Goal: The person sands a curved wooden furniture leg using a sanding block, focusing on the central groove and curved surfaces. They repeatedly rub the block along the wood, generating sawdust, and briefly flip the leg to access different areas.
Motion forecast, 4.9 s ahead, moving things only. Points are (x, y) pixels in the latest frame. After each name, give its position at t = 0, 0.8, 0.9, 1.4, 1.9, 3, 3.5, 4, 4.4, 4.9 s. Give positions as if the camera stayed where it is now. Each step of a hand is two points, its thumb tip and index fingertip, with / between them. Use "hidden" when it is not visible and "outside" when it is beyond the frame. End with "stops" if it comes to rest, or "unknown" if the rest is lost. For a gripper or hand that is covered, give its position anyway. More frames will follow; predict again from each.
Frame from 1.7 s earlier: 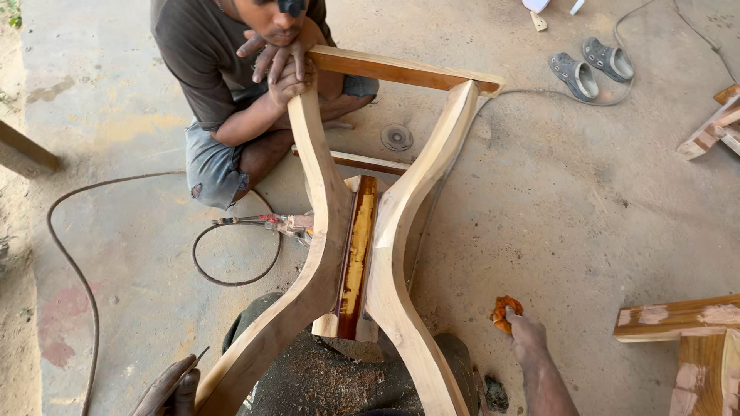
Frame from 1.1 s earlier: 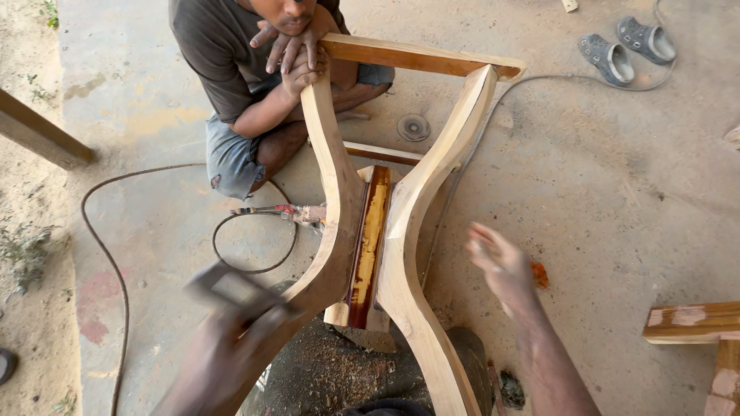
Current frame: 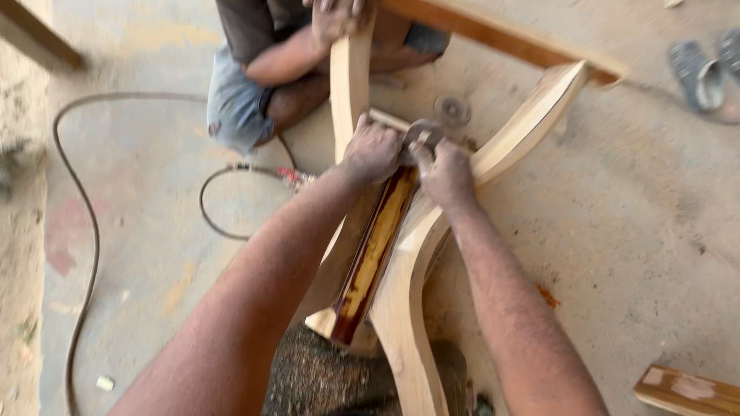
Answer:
slotted metal scraper blade: (421, 142) (412, 167) (414, 176) (404, 181) (404, 174) (383, 226) (371, 274) (357, 363) (374, 289) (386, 310)
left hand: (412, 152)/(397, 152) (395, 164)/(396, 167) (395, 170)/(397, 171) (388, 176)/(387, 178) (385, 188)/(378, 185) (357, 250)/(358, 238) (348, 285)/(353, 278) (352, 307)/(364, 298) (371, 278)/(380, 268) (358, 310)/(366, 310)
right hand: (413, 146)/(421, 147) (414, 160)/(414, 160) (411, 164)/(412, 165) (399, 174)/(409, 188) (394, 183)/(398, 183) (370, 246)/(370, 244) (358, 289)/(353, 289) (368, 320)/(364, 317) (376, 297)/(374, 299) (365, 322)/(366, 311)

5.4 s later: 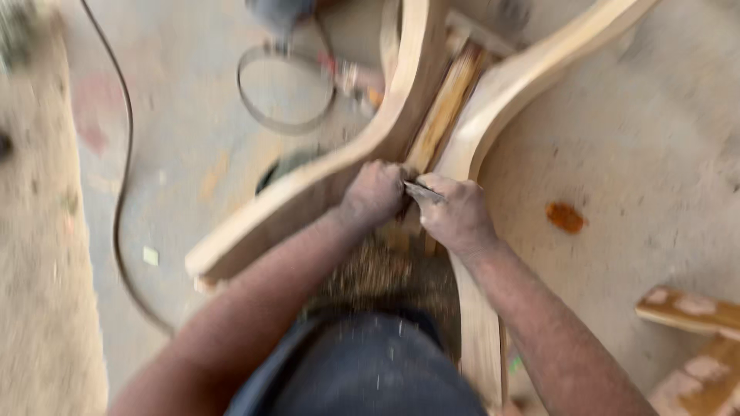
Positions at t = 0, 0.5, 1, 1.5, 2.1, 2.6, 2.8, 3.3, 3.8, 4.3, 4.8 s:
slotted metal scraper blade: (421, 192) (400, 226) (418, 205) (427, 176) (401, 232) (412, 227) (422, 200) (401, 230) (432, 186) (421, 200) (411, 220)
left hand: (400, 197)/(406, 193) (390, 208)/(401, 199) (397, 201)/(405, 194) (390, 197)/(401, 188) (383, 236)/(395, 220) (393, 194)/(406, 188) (392, 198)/(403, 191) (390, 194)/(401, 181) (391, 200)/(399, 195) (396, 202)/(399, 198) (401, 197)/(403, 192)
right hand: (415, 200)/(415, 202) (400, 218)/(408, 217) (409, 207)/(402, 205) (407, 197)/(403, 194) (416, 235)/(417, 237) (410, 212)/(407, 209) (405, 208)/(407, 210) (403, 209)/(406, 210) (408, 200)/(408, 195) (415, 204)/(410, 204) (418, 208)/(415, 209)

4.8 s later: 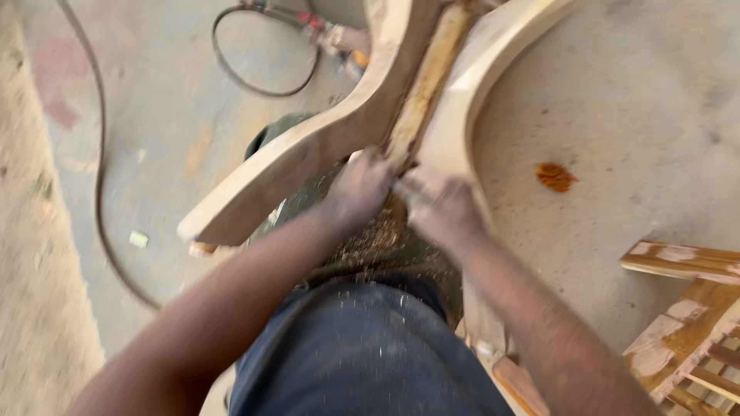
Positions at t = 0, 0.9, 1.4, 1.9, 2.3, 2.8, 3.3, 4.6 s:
slotted metal scraper blade: (407, 188) (397, 202) (404, 165) (413, 162) (489, 17) outside outside (393, 126)
left hand: (396, 166)/(397, 161) (378, 171)/(402, 155) (385, 183)/(386, 171) (391, 185)/(388, 168) (463, 57)/(451, 39) outside outside (375, 129)/(373, 113)
right hand: (414, 175)/(411, 176) (397, 180)/(397, 181) (407, 179)/(398, 182) (409, 176)/(404, 166) (460, 49)/(466, 64) (454, 12)/(472, 19) (433, 17)/(442, 11) (414, 114)/(417, 122)

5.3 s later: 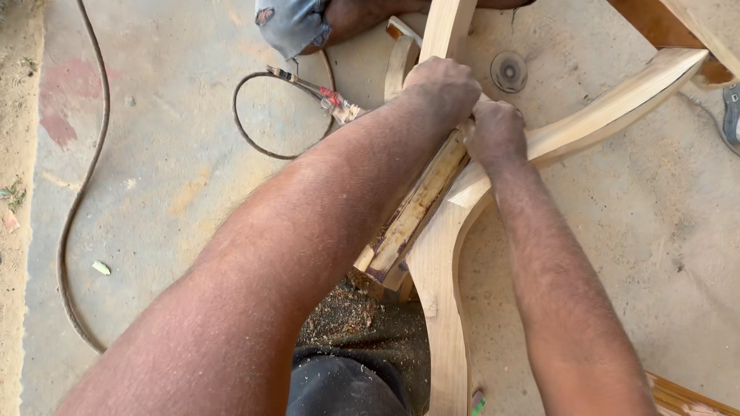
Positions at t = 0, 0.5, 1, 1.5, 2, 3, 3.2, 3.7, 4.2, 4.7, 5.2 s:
slotted metal scraper blade: (472, 113) (456, 131) (465, 117) hidden hidden hidden hidden hidden hidden hidden hidden
left hand: (455, 118)/(451, 107) (426, 147)/(428, 130) (443, 127)/(442, 117) (422, 145)/(425, 127) (351, 258)/(347, 241) (358, 244)/(352, 232) (364, 227)/(364, 214) (375, 225)/(370, 214) (362, 259)/(360, 244) (355, 250)/(355, 241) (364, 261)/(367, 242)
right hand: (458, 121)/(467, 115) (448, 139)/(460, 148) (454, 138)/(461, 129) (441, 150)/(452, 150) (390, 218)/(396, 235) (391, 213)/(403, 234) (399, 210)/(402, 220) (386, 217)/(382, 229) (396, 230)/(396, 239) (382, 228)/(389, 244) (379, 234)/(392, 247)

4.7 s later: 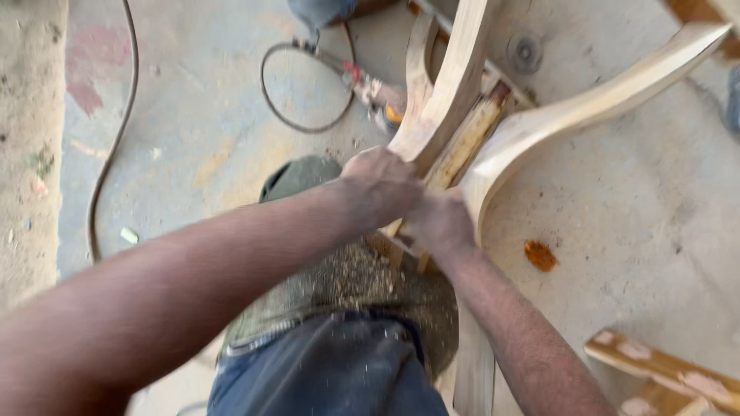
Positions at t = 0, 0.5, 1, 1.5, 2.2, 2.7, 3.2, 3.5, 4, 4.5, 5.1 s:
slotted metal scraper blade: hidden hidden hidden hidden (501, 142) (529, 106) (482, 126) (432, 204) (416, 209) (413, 207) (400, 246)
left hand: (385, 212)/(385, 204) (394, 223)/(396, 206) (398, 183)/(400, 170) (435, 147)/(434, 130) (483, 174)/(492, 151) (507, 123)/(498, 117) (470, 125)/(475, 127) (420, 166)/(424, 170) (402, 195)/(412, 192) (408, 207)/(421, 195) (391, 223)/(401, 216)
right hand: (408, 195)/(413, 210) (404, 201)/(415, 214) (436, 167)/(431, 169) (455, 126)/(454, 149) (454, 177)/(451, 179) (512, 122)/(510, 121) (484, 131)/(482, 133) (454, 178)/(455, 178) (431, 206)/(436, 200) (429, 212)/(428, 209) (422, 228)/(416, 223)

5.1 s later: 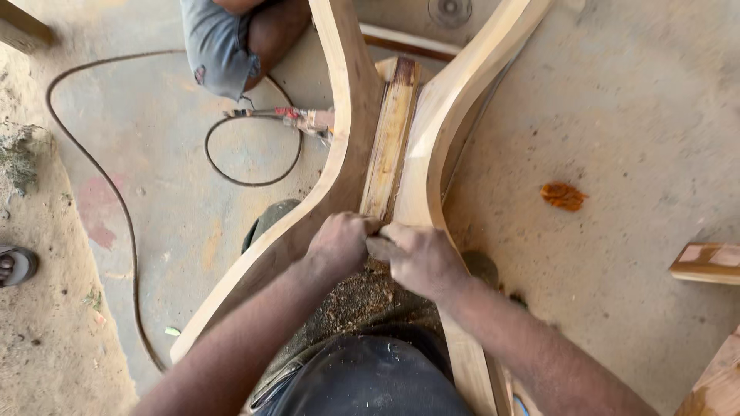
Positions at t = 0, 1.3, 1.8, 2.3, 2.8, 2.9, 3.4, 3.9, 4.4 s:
slotted metal scraper blade: (383, 247) (389, 213) (376, 295) (381, 256) (379, 199) (384, 213) (366, 266) (388, 240) (367, 275)
left hand: (368, 228)/(378, 217) (366, 228)/(379, 217) (368, 281)/(370, 272) (360, 258)/(369, 242) (376, 232)/(371, 221) (375, 229)/(371, 221) (369, 253)/(365, 242) (375, 234)/(381, 221) (366, 260)/(366, 255)
right hand: (390, 222)/(384, 219) (388, 238)/(390, 243) (391, 267)/(390, 269) (378, 263)/(376, 259) (384, 219)/(382, 218) (386, 226)/(378, 222) (353, 280)/(354, 260) (378, 249)/(375, 250) (374, 262)/(369, 258)

